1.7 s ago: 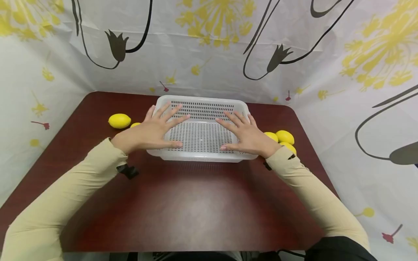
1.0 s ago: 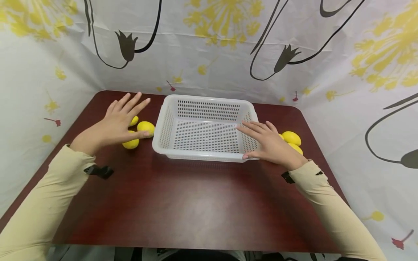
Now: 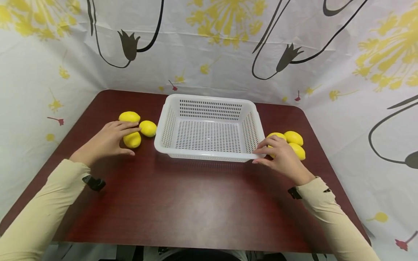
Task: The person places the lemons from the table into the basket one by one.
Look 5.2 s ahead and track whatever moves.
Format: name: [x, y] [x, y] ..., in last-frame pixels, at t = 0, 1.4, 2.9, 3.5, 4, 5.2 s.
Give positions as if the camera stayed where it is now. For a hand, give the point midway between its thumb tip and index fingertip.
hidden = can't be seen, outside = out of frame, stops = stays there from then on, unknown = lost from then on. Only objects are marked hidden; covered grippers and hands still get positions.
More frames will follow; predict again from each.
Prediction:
yellow lemon: [132, 139] [133, 139] [132, 135] [133, 125] [133, 120] [141, 109]
left hand: [140, 142] [139, 142] [138, 138] [140, 128] [140, 123] [147, 111]

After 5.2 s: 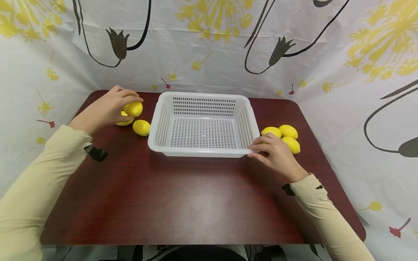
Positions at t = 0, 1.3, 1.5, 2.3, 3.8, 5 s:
yellow lemon: [133, 108] [165, 98] [170, 97] [185, 95] [210, 93] [227, 98]
left hand: [140, 110] [172, 100] [177, 99] [192, 98] [216, 96] [234, 100]

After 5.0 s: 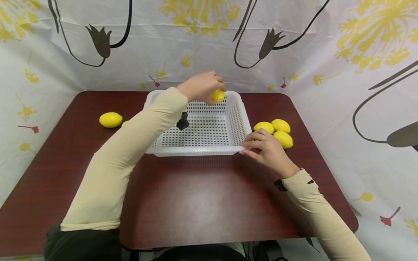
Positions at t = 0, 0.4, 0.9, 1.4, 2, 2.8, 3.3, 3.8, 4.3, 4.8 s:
yellow lemon: [217, 95] [220, 101] [223, 107] [223, 109] [224, 114] [225, 117] [225, 116] stops
left hand: [224, 97] [227, 103] [229, 108] [230, 111] [230, 116] [231, 118] [231, 118] [230, 115] [227, 105] [216, 91]

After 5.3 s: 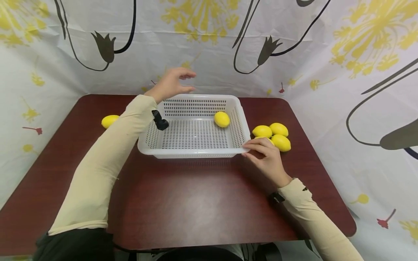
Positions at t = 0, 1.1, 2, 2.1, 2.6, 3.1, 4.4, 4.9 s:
left hand: [199, 82] [155, 81] [142, 100] [141, 102] [140, 115] [141, 125] [139, 131] [139, 131]

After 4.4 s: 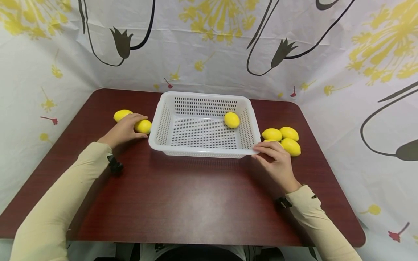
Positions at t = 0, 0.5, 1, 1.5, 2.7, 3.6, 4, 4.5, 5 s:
yellow lemon: [144, 127] [143, 126] [144, 120] [143, 109] [149, 96] [165, 94] [177, 92] [184, 90] [186, 89]
left hand: [150, 127] [151, 127] [151, 121] [149, 110] [156, 97] [173, 95] [184, 93] [191, 92] [193, 90]

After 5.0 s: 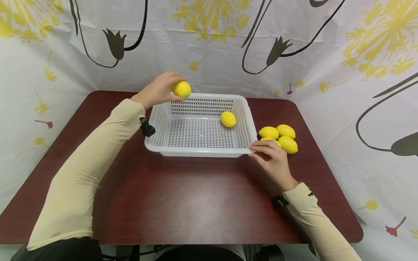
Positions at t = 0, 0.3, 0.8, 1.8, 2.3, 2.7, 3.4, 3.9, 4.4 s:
yellow lemon: [182, 89] [183, 88] [188, 88] [205, 87] [212, 89] [216, 92] [220, 99] [219, 105] [220, 110]
left hand: [189, 91] [190, 90] [196, 89] [212, 88] [219, 91] [223, 93] [226, 101] [226, 107] [226, 112]

